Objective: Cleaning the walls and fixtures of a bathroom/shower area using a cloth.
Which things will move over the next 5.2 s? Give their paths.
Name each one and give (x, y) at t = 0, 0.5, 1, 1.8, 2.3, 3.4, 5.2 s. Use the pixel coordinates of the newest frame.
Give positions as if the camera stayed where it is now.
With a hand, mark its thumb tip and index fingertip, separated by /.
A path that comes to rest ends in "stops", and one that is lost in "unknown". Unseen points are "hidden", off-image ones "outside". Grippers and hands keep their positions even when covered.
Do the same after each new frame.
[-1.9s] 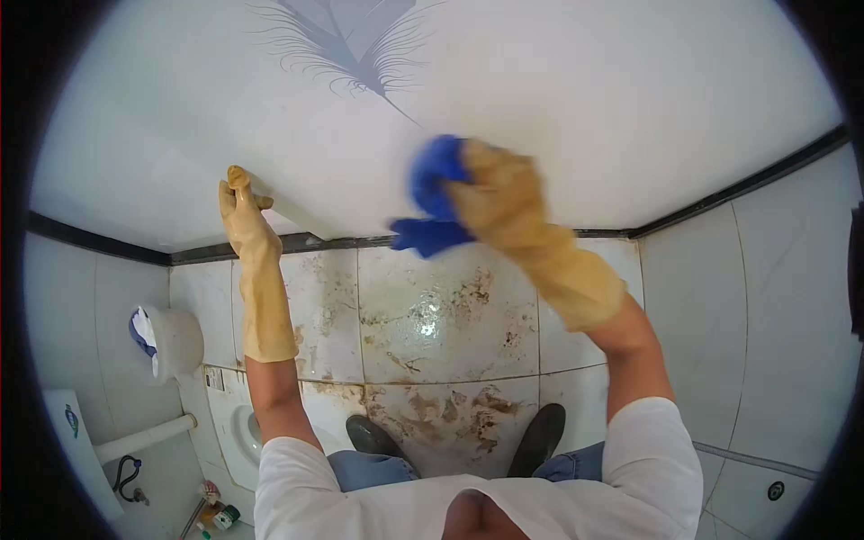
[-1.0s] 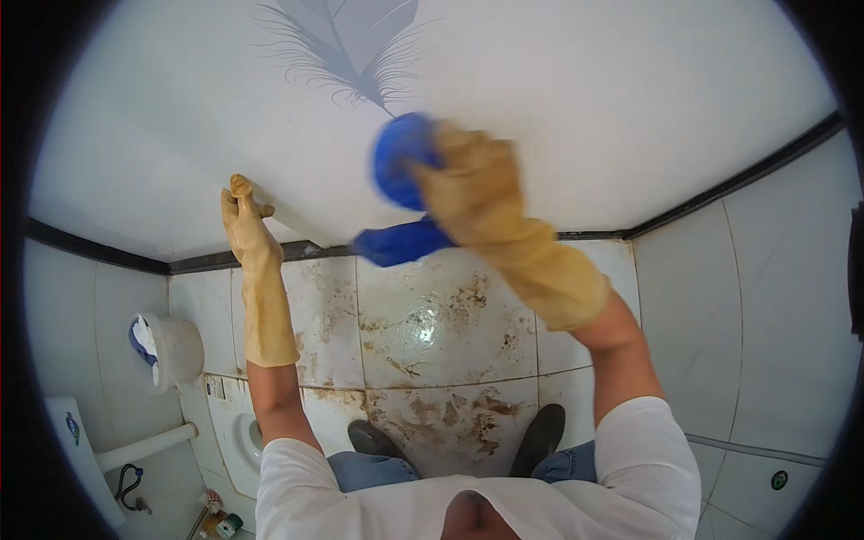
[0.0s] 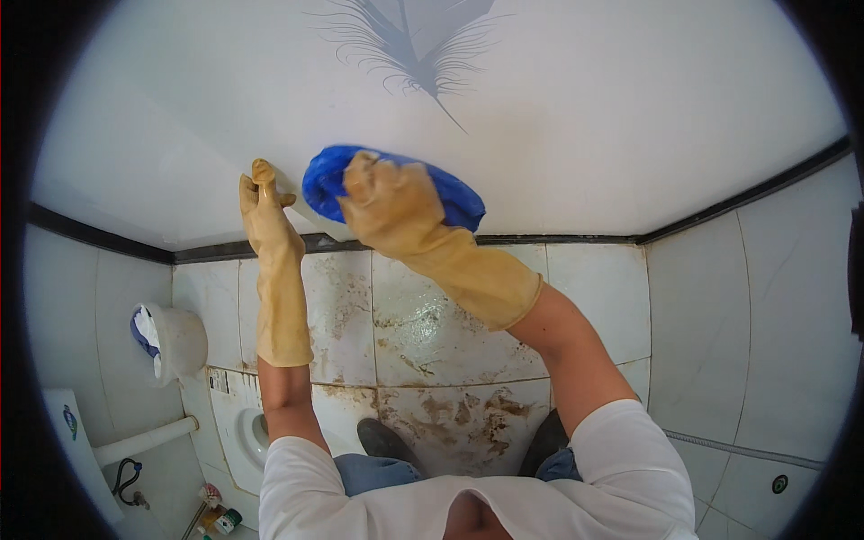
blue cloth: (367, 178) (590, 216) (599, 267) (535, 280) (571, 283) (593, 250) (493, 263)
left hand: (257, 163)/(271, 175) (257, 163)/(271, 177) (428, 269)/(419, 260) (515, 273)/(530, 280) (331, 232)/(321, 227) (308, 210)/(294, 208) (314, 207)/(297, 201)
right hand: (348, 193)/(365, 169) (593, 214)/(598, 195) (606, 272)/(609, 256) (573, 284)/(529, 261) (578, 279)/(567, 273) (597, 237)/(590, 232) (513, 238)/(501, 235)

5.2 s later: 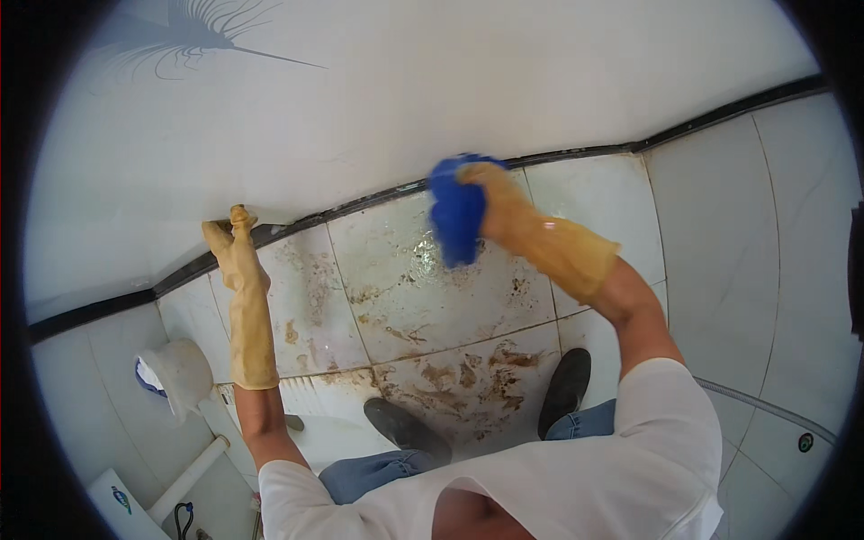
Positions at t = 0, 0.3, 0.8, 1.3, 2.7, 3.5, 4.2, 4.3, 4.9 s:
blue cloth: (458, 207) (489, 197) (425, 221) (581, 162) (436, 207) (537, 205) (496, 180) (520, 167) (563, 169)
right hand: (475, 172)/(461, 170) (496, 169)/(483, 166) (428, 183)/(417, 184) (597, 138)/(580, 131) (437, 183)/(420, 184) (542, 173)/(532, 174) (498, 145)/(494, 161) (509, 141)/(515, 148) (583, 141)/(580, 145)

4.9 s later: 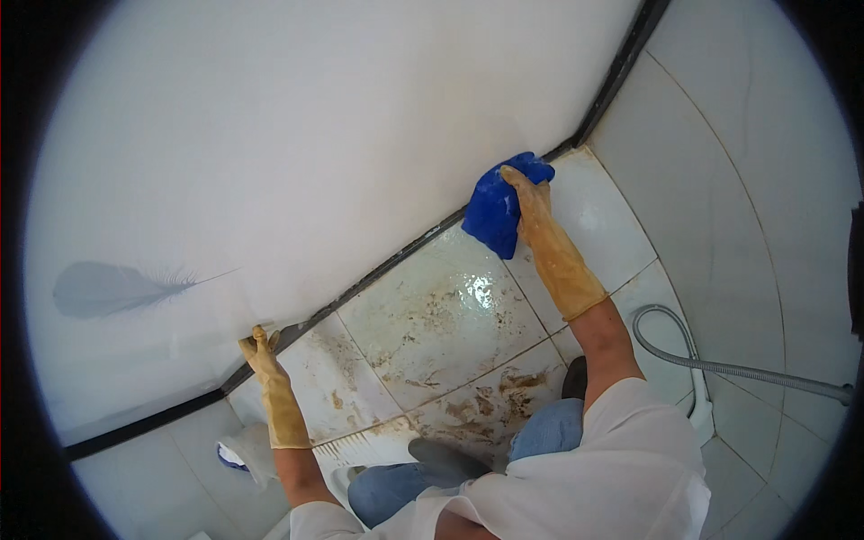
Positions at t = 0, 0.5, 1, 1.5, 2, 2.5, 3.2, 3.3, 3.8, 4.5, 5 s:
blue cloth: (499, 201) (505, 197) (441, 172) (520, 170) (536, 150) (510, 153) (560, 127) (557, 138) (425, 120) (407, 135) (538, 171)
left hand: (257, 325)/(246, 322) (251, 330)/(247, 327) (224, 339)/(222, 329) (219, 343)/(220, 330) (219, 342)/(220, 331) (219, 337)/(222, 328) stops
right hand: (506, 168)/(508, 170) (515, 176)/(509, 177) (405, 211)/(419, 199) (514, 149)/(521, 163) (547, 130)/(560, 142) (482, 152)/(496, 164) (556, 108)/(565, 116) (564, 111)/(568, 116) (411, 182)/(422, 166) (408, 192)/(403, 185) (585, 152)/(541, 138)

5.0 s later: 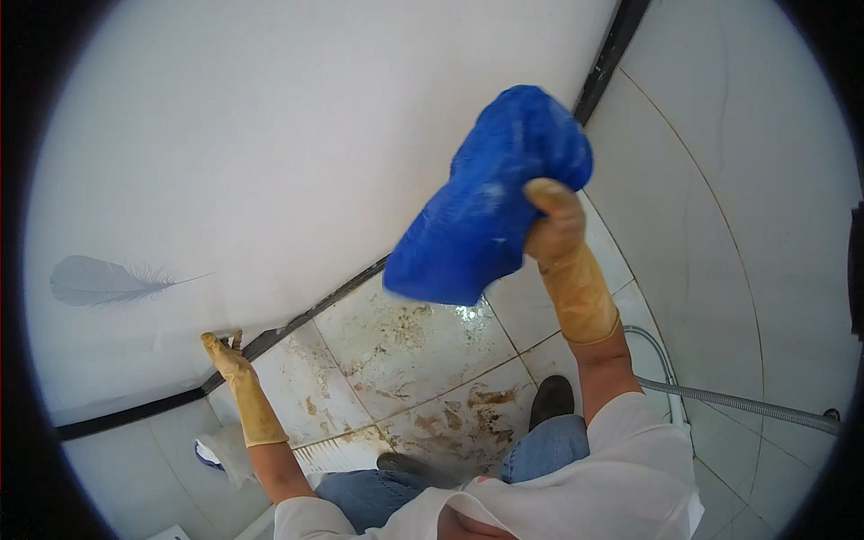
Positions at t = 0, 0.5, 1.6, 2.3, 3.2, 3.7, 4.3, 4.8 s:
blue cloth: (491, 194) (514, 215) (470, 226) (459, 193) (443, 164) (465, 130) (332, 245) (507, 211)
right hand: (540, 175)/(496, 161) (552, 169)/(497, 173) (464, 197)/(462, 209) (449, 223)/(455, 215) (402, 197)/(414, 185) (428, 155)/(438, 144) (362, 266)/(370, 267) (509, 183)/(520, 179)

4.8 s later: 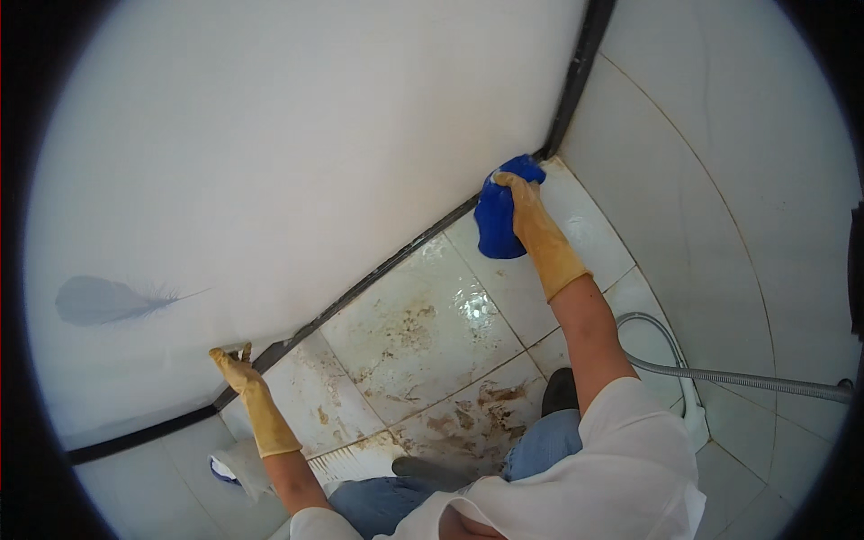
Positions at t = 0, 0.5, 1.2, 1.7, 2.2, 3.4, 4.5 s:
blue cloth: (504, 207) (529, 162) (401, 289) (498, 184) (388, 297) (304, 235) (252, 328)
left hand: (211, 351)/(213, 342) (206, 358)/(208, 348) (207, 352)/(210, 341) (210, 353)/(213, 341) (217, 341)/(223, 329) (225, 339)/(235, 335) (222, 347)/(242, 330)
right hand: (503, 178)/(514, 174) (512, 157)/(525, 151) (392, 255)/(388, 264) (493, 157)/(494, 160) (379, 283)/(381, 285) (315, 256)/(319, 240) (261, 343)/(264, 326)

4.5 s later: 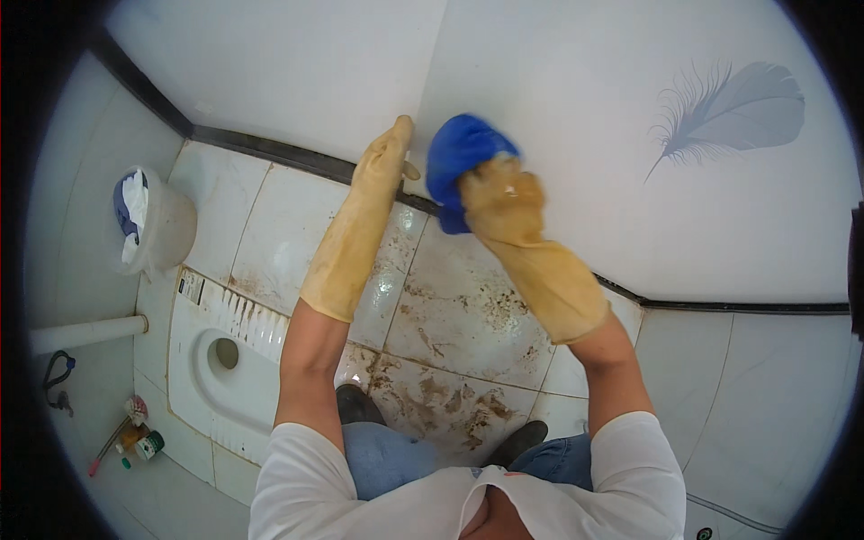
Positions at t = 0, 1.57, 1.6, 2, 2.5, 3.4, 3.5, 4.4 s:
blue cloth: (464, 162) (478, 274) (488, 280) (497, 259) (421, 241) (441, 188) (456, 172) (650, 135)
left hand: (403, 122)/(412, 134) (416, 152)/(395, 144) (414, 152)/(392, 144) (416, 153)/(396, 150) (418, 154)/(406, 147) (390, 130)/(413, 151) (389, 132)/(413, 152) (414, 153)/(407, 152)
right hand: (460, 184)/(470, 175) (490, 253)/(483, 251) (496, 261)/(490, 258) (510, 234)/(500, 234) (430, 212)/(419, 213) (425, 197)/(431, 186) (428, 202)/(441, 192) (584, 123)/(607, 99)

